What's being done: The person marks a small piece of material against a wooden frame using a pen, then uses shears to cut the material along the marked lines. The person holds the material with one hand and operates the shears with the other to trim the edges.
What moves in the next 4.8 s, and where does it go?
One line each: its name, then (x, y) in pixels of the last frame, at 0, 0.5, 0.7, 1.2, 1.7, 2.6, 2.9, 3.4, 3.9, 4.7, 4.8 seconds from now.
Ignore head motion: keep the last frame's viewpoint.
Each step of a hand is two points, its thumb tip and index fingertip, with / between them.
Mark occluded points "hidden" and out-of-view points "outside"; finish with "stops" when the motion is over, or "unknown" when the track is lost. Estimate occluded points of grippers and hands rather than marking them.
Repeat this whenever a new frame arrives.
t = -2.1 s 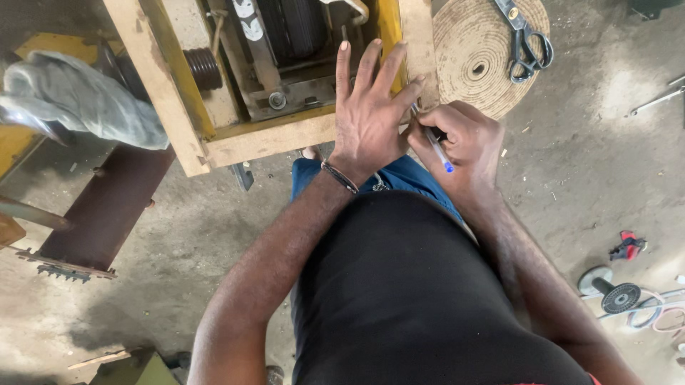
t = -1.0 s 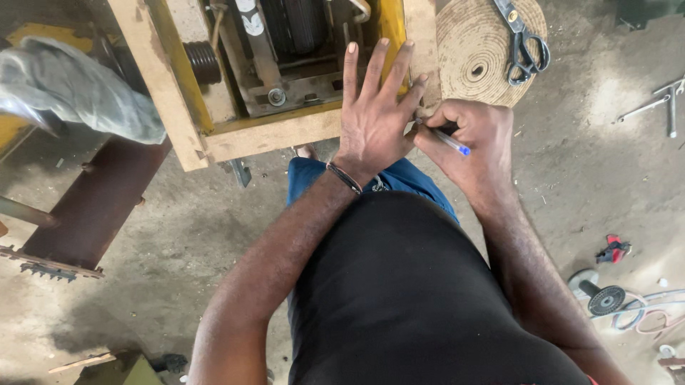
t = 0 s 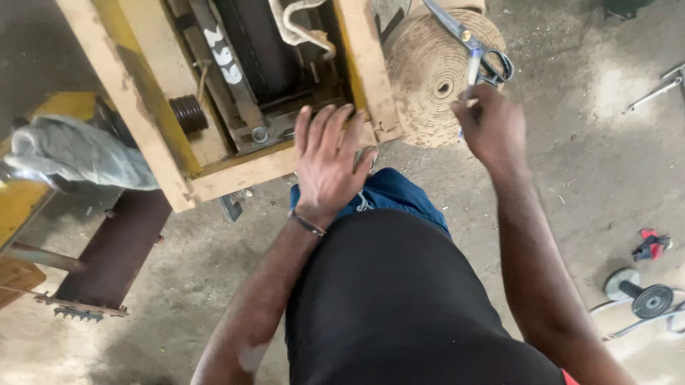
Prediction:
ballpoint pen with blue end: (470, 88) (450, 38) outside hidden hidden hidden hidden hidden hidden hidden hidden
short tan cork strip: (294, 160) (311, 148) (323, 140) (334, 140) (332, 136) (317, 147) (305, 144) (289, 157) (295, 150) stops
left hand: (376, 150)/(360, 110) (374, 148)/(364, 117) (374, 148)/(373, 115) (386, 154)/(392, 125) (385, 147)/(384, 118) (375, 147)/(366, 111) (311, 151)/(280, 135) (171, 193)/(168, 191) (194, 196)/(181, 193) (208, 197)/(177, 192) (206, 198)/(177, 192)
right hand: (456, 103)/(469, 97) (444, 50)/(454, 30) outside outside outside (417, 141)/(424, 101) (384, 157)/(379, 117) (275, 187)/(248, 156) (268, 179)/(250, 151) stops

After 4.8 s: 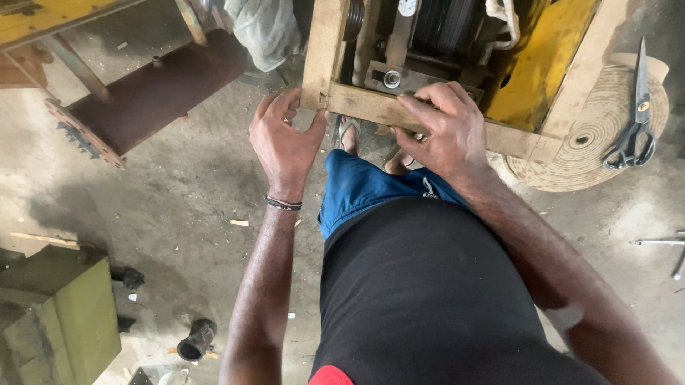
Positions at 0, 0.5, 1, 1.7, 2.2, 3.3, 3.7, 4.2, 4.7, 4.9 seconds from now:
left hand: (324, 112)/(301, 89) (327, 111)/(301, 91) (326, 110)/(300, 90) (445, 151)/(448, 117) (497, 152)/(514, 117) stops
right hand: (396, 130)/(404, 96) (400, 129)/(403, 94) (397, 130)/(403, 96) (573, 108)/(596, 96) (547, 107)/(583, 100) (574, 109)/(583, 99) (571, 112)/(578, 108) (563, 114)/(576, 109) (565, 116)/(578, 110) (563, 124)/(580, 110)

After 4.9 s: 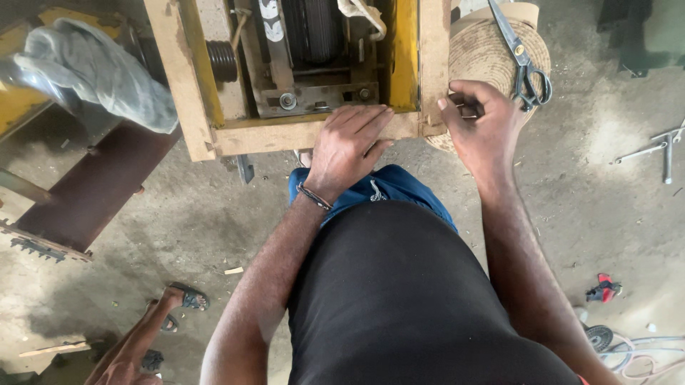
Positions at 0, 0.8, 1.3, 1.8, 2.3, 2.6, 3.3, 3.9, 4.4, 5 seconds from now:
short tan cork strip: (329, 133) (333, 130) (339, 123) (349, 121) (364, 127) (388, 140) (416, 135) (387, 124) (383, 115) (361, 126)
left hand: (391, 145)/(390, 112) (393, 146)/(391, 112) (395, 149)/(394, 117) (399, 147)/(397, 114) (401, 154)/(402, 120) (410, 158)/(409, 123) (429, 137)/(427, 108) (413, 125)/(391, 116) (411, 122)/(385, 112) (383, 127)/(365, 124)
right hand: (443, 103)/(453, 86) (418, 141)/(449, 95) (420, 143)/(452, 104) (425, 143)/(454, 117) (436, 158)/(469, 128) (479, 197)/(504, 186) (596, 198)/(612, 190) (636, 145)/(653, 137) (657, 86)/(671, 77) outside

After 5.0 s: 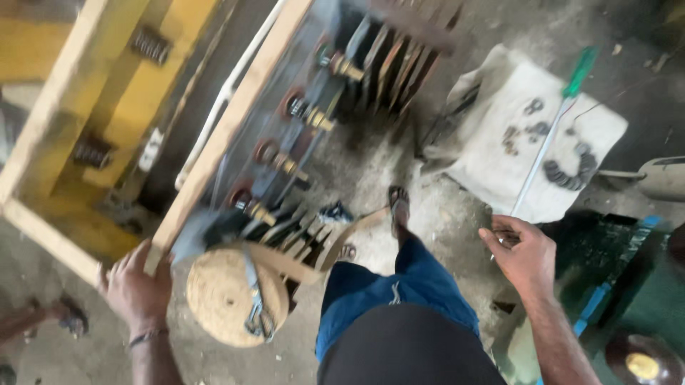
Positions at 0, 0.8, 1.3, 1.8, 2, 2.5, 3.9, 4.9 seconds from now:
short tan cork strip: (73, 257) (123, 198) (127, 183) stops
left hand: (169, 254)/(148, 246) (210, 228)/(189, 217) unknown
right hand: (482, 233)/(496, 219) outside outside outside outside outside (413, 88)/(399, 49) (444, 258)/(434, 235)

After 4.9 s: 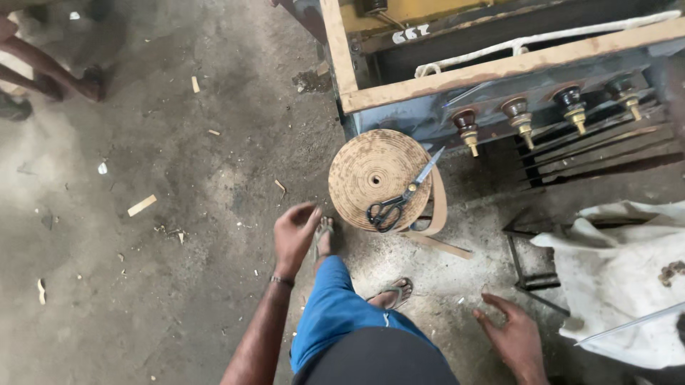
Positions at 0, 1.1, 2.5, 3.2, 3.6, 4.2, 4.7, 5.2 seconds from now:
short tan cork strip: (338, 45) (338, 45) (366, 48) (366, 39) (366, 31) (367, 18) (367, 11) (375, 14)
left hand: (318, 211)/(314, 205) (343, 24)/(343, 33) outside outside outside outside outside (367, 61)/(384, 49)
right hand: (475, 312)/(485, 295) (379, 114)/(393, 105) (363, 79)/(391, 79) (365, 80)/(385, 82) (363, 77)/(388, 78) (358, 63)/(383, 51) (384, 118)/(400, 123) (373, 179)/(381, 185)

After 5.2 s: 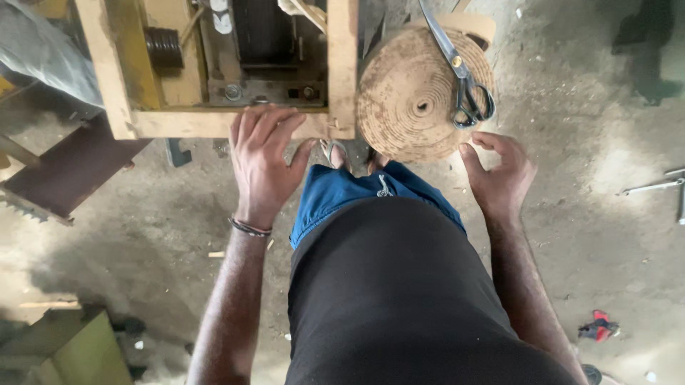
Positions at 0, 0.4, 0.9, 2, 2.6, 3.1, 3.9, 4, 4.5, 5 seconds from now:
short tan cork strip: (241, 124) (255, 119) (239, 129) (277, 150) (282, 156) (281, 136) (312, 157) (312, 157) (318, 158) (331, 174)
black-handled metal shears: (458, 65) (458, 65) (458, 65) (443, 78) (444, 78) (458, 158) (392, 176) (391, 176) (396, 182) (411, 197)
left hand: (309, 143)/(297, 119) (323, 154)/(316, 121) (305, 150)/(308, 115) (314, 176)/(262, 111) (329, 173)/(272, 102) (323, 147)/(267, 74) (343, 168)/(307, 95) (343, 168)/(306, 94) (350, 172)/(313, 104) (368, 186)/(335, 116)
right hand: (463, 146)/(477, 137) (456, 147)/(467, 133) (341, 166)/(343, 107) (449, 137)/(464, 103) (446, 131)/(460, 112) (515, 227)/(458, 206) (441, 288)/(418, 228) (441, 289)/(420, 230) (444, 291)/(426, 236) (441, 300)/(441, 244)

